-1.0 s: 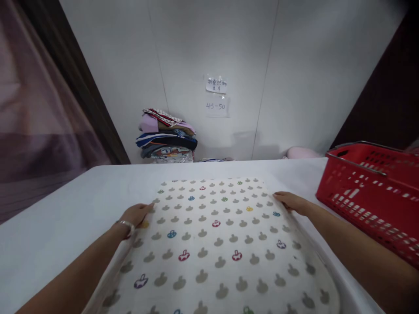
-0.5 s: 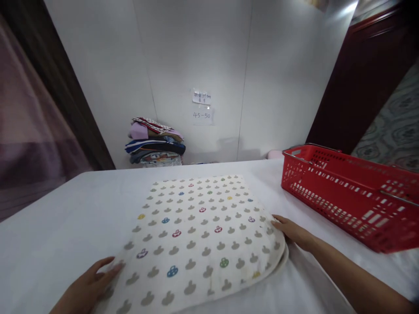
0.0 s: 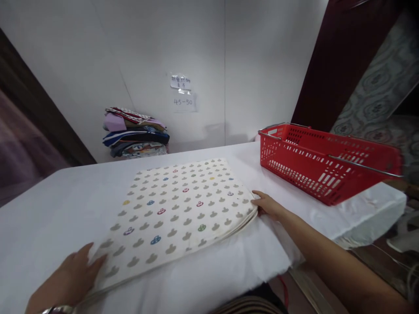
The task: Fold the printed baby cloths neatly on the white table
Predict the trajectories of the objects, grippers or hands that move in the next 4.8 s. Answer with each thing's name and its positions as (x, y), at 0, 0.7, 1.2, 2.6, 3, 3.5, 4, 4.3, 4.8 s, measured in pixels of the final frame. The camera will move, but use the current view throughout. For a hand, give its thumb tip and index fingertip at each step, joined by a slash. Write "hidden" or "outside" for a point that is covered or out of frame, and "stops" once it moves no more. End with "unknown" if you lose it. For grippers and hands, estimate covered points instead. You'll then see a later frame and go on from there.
right hand: (251, 201)/(252, 192) (256, 202)/(255, 197) (255, 213)/(252, 203) (257, 211)/(260, 217) (255, 211)/(257, 217) (260, 210)/(259, 212) (257, 212)/(262, 216) (256, 207)/(259, 211) (255, 207)/(257, 211)

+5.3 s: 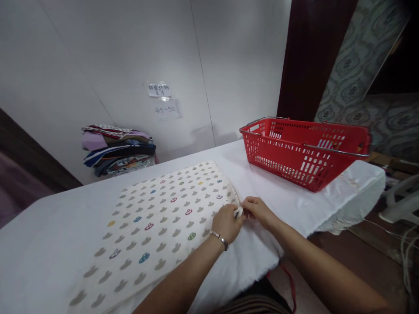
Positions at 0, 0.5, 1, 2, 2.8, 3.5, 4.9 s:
left hand: (243, 217)/(239, 213) (238, 211)/(239, 215) (236, 211)/(240, 218) (234, 211)/(237, 215) (241, 218)/(240, 222) (238, 218)/(241, 219) (229, 215)/(233, 211)
right hand: (241, 204)/(245, 209) (240, 205)/(244, 210) (238, 205)/(242, 209) (244, 215)/(243, 213) (243, 213)/(243, 211) (242, 214)/(242, 211) (242, 208)/(246, 209)

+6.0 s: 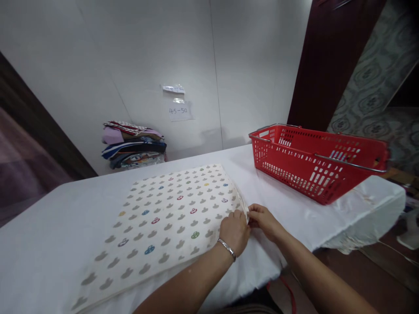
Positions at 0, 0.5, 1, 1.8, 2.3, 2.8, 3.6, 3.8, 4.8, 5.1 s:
white mushroom-print baby cloth: (172, 214) (172, 213) (172, 213) (178, 211) (173, 210) (173, 210) (180, 207) (180, 207) (176, 208) (175, 208)
left hand: (247, 226)/(245, 219) (244, 228)/(248, 221) (248, 230)/(250, 224) (108, 254)/(101, 261) (95, 264)/(85, 286) unknown
right hand: (247, 215)/(249, 214) (242, 205)/(246, 211) unknown

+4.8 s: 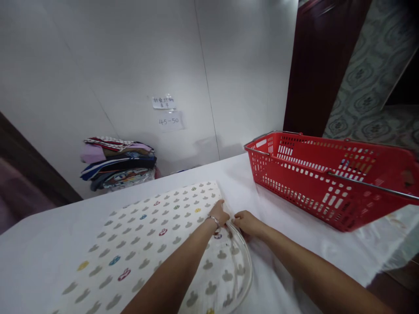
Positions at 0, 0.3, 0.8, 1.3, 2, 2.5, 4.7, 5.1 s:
white mushroom-print baby cloth: (158, 250) (158, 249) (159, 250) (165, 238) (166, 238) (167, 239) (157, 255) (159, 253)
left hand: (227, 219)/(223, 201) (228, 215)/(223, 200) (208, 207)/(202, 199) (200, 197)/(194, 192) (202, 193)/(197, 187) (205, 192)/(201, 186) (237, 223)/(234, 228) (239, 231)/(235, 235)
right hand: (234, 222)/(233, 226) (228, 208)/(226, 199) (225, 202)/(224, 193) (223, 197)/(223, 186) (218, 187)/(220, 178) (220, 184)/(220, 176) (243, 234)/(236, 212) (243, 233)/(237, 213)

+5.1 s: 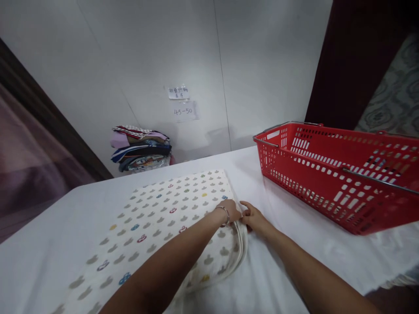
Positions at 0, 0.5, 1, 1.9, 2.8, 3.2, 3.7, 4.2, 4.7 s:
left hand: (239, 219)/(235, 222) (238, 214)/(236, 218) (229, 197)/(233, 196) (230, 198)/(232, 198) (231, 197)/(234, 198) (228, 195)/(231, 197) (232, 196)/(236, 199) (233, 195)/(237, 197) (226, 180)/(225, 178)
right hand: (243, 222)/(239, 203) (239, 212)/(241, 201) (239, 213)/(240, 201) (238, 212)/(239, 201) (239, 211)/(240, 201) (241, 212)/(241, 202) (241, 215)/(240, 202) stops

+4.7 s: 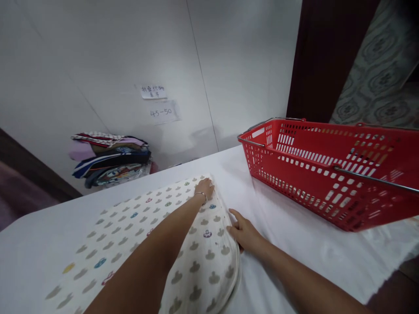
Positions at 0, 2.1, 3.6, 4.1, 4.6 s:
white mushroom-print baby cloth: (148, 250) (149, 235) (148, 236) (150, 234) (147, 240)
left hand: (213, 186)/(212, 183) (212, 184)/(208, 188) (217, 179)/(214, 178) unknown

